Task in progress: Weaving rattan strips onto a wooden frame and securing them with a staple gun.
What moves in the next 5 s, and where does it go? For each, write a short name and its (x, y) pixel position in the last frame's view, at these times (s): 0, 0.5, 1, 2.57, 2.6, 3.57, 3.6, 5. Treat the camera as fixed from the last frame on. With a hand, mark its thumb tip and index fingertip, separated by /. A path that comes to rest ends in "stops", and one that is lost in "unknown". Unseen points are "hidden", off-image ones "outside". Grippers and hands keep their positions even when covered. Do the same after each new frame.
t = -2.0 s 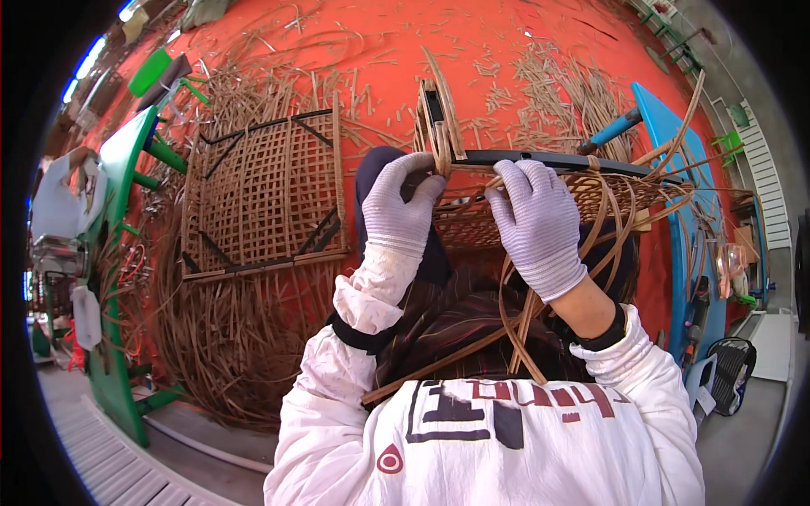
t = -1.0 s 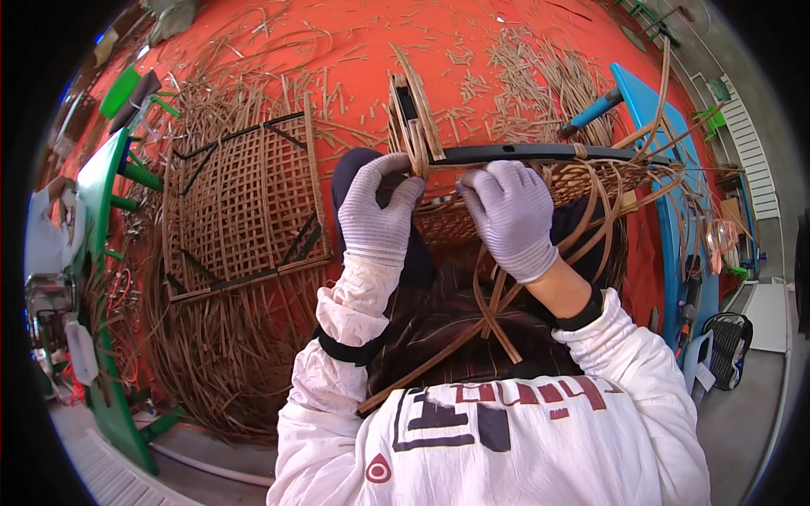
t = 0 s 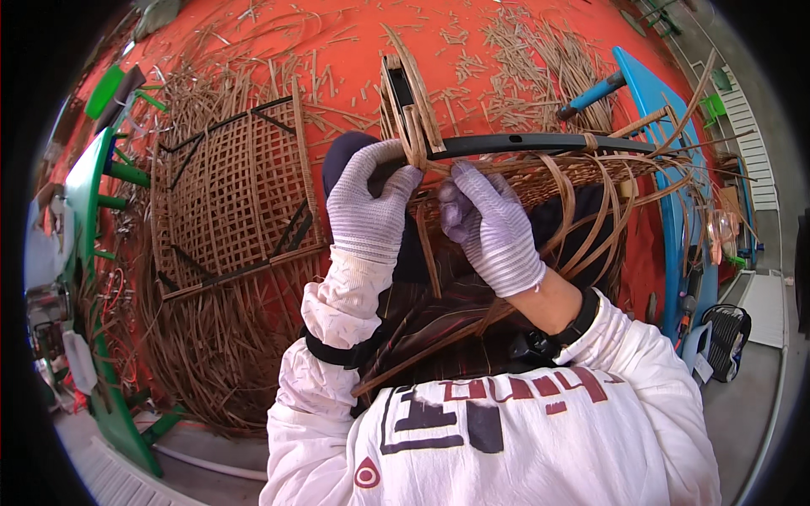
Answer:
woven rattan basket with black frame: (529, 181) (523, 179) (524, 182) (550, 180) (550, 180) (592, 177) (591, 174) (573, 162)
short rattan strip: (427, 247) (426, 242) (428, 243) (437, 247) (436, 246) (698, 184) stops
left hand: (414, 171)/(403, 150) (409, 160)/(401, 152) (404, 131)/(410, 142) (369, 165)/(362, 163) (380, 169)/(373, 163) (483, 150)/(461, 124) (481, 148)/(456, 123) (472, 143)/(452, 125)
right hand: (464, 163)/(453, 179) (456, 164)/(444, 175) (460, 165)/(445, 183) (461, 201)/(447, 216) (461, 211)/(448, 226) (682, 168)/(681, 164) (680, 162)/(678, 159) (662, 151)/(661, 145)

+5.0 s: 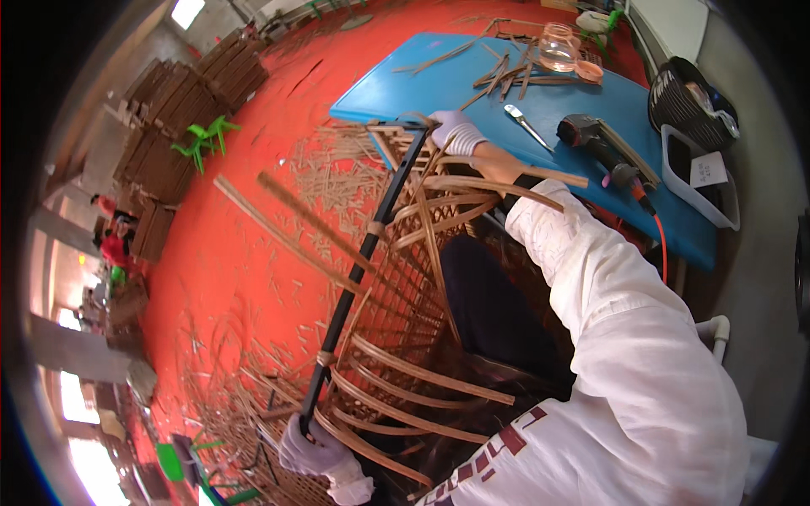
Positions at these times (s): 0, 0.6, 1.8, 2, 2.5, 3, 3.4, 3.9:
woven rattan basket with black frame: (386, 285) (399, 318) (362, 373) (361, 369) (364, 385) (358, 400) stops
long rattan strip: hidden (419, 444) (433, 441) (426, 428) (402, 419) (336, 472) (228, 435) (261, 419)
left hand: (306, 419)/(293, 420) (318, 413)/(299, 412) (333, 416)/(317, 417) (330, 408)/(317, 412) (332, 417)/(320, 426) (296, 436)/(283, 446) (252, 434)/(244, 428) (265, 438)/(279, 423)
right hand: (427, 134)/(424, 127) (452, 114)/(448, 113) (349, 379)/(338, 375) (354, 381)/(342, 378) (327, 399)/(323, 388) (302, 410)/(283, 405) (305, 439)/(296, 428) (280, 457)/(273, 448)

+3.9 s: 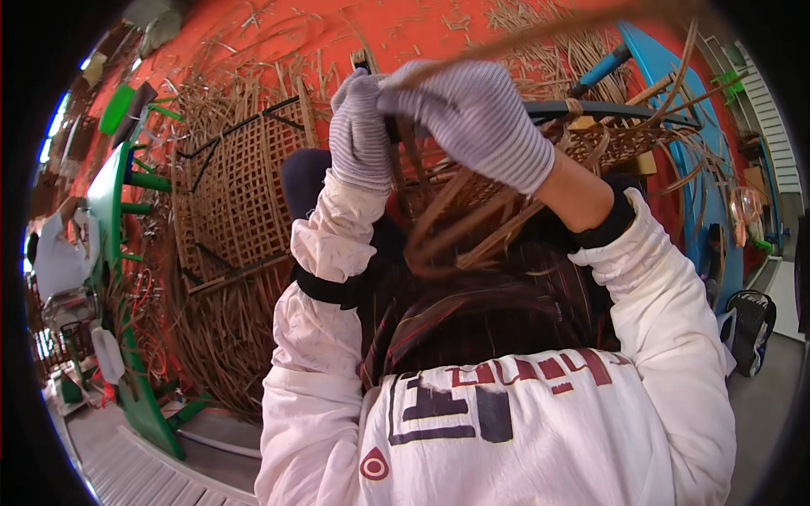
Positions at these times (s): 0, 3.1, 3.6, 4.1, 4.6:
woven rattan basket with black frame: (487, 177) (429, 193) (438, 183) (436, 140) (464, 151)
right hand: (389, 111)/(384, 94) (427, 259)/(426, 254) (450, 267)/(451, 265) (466, 259)/(471, 254) (520, 243)/(543, 231)

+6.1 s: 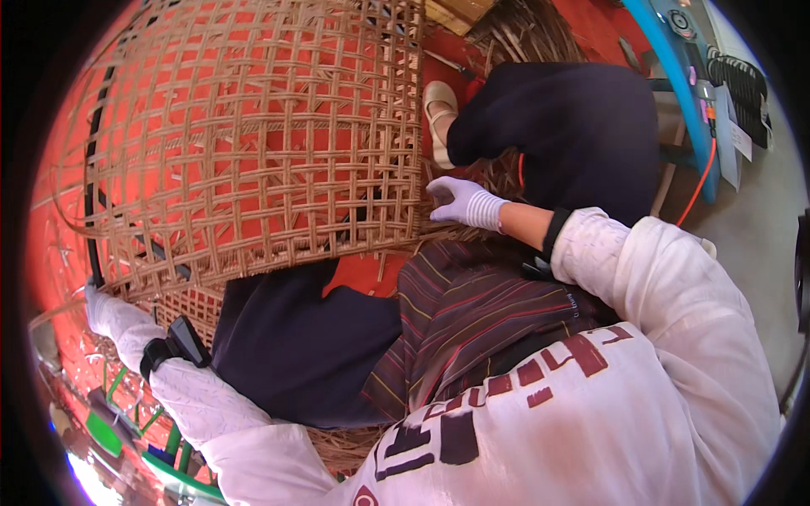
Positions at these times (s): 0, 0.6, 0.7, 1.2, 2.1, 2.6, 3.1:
woven rattan basket with black frame: (259, 145) (246, 170) (244, 177) (247, 174) (246, 173) (245, 179) (256, 182)
right hand: (428, 218)/(426, 190) (410, 219)/(407, 203) (411, 219)/(408, 206) (416, 199)/(414, 184) (419, 180)/(416, 168) (387, 198)/(376, 183) (381, 226)/(374, 214)

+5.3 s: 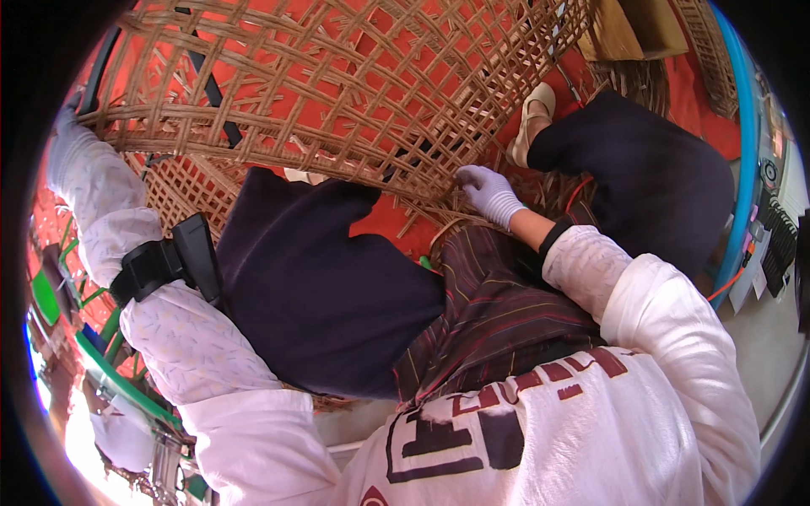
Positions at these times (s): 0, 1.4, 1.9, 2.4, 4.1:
woven rattan basket with black frame: (342, 89) (447, 32) (606, 81) (742, 236) (592, 143)
right hand: (463, 186)/(456, 172) (416, 189)/(402, 152) (464, 186)/(455, 147) (530, 218)/(517, 175) (508, 178)/(490, 165)

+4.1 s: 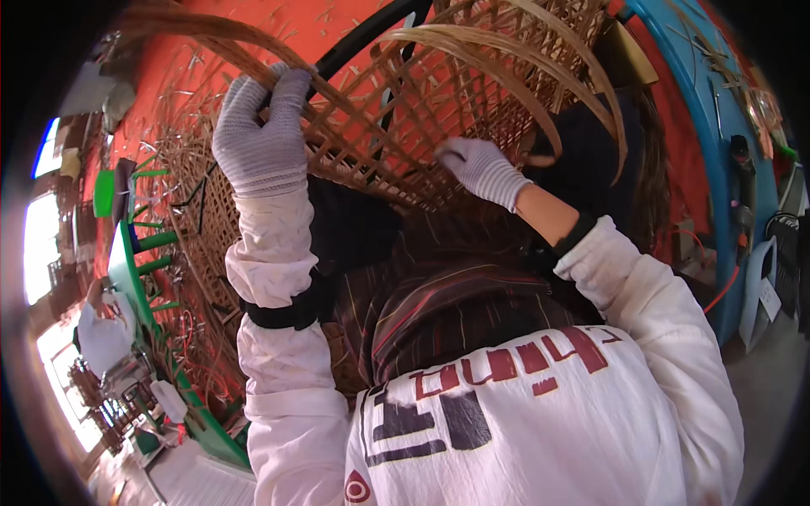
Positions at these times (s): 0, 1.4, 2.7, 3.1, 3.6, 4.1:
woven rattan basket with black frame: (443, 101) (435, 91) (427, 107) (426, 110) (425, 114) (424, 101)
long rattan strip: (316, 82) (285, 60) (295, 71) (297, 75) (298, 73) (292, 69)
left hand: (301, 71)/(298, 68) (291, 74)/(289, 69) (279, 68)/(280, 61) (277, 67)/(276, 60) (271, 69)/(273, 61) (276, 70)/(279, 63)
right hand: (442, 158)/(438, 156) (410, 157)/(402, 138) (420, 176)/(412, 157) (428, 208)/(418, 192) (445, 164)/(441, 150) (434, 126)/(430, 107)

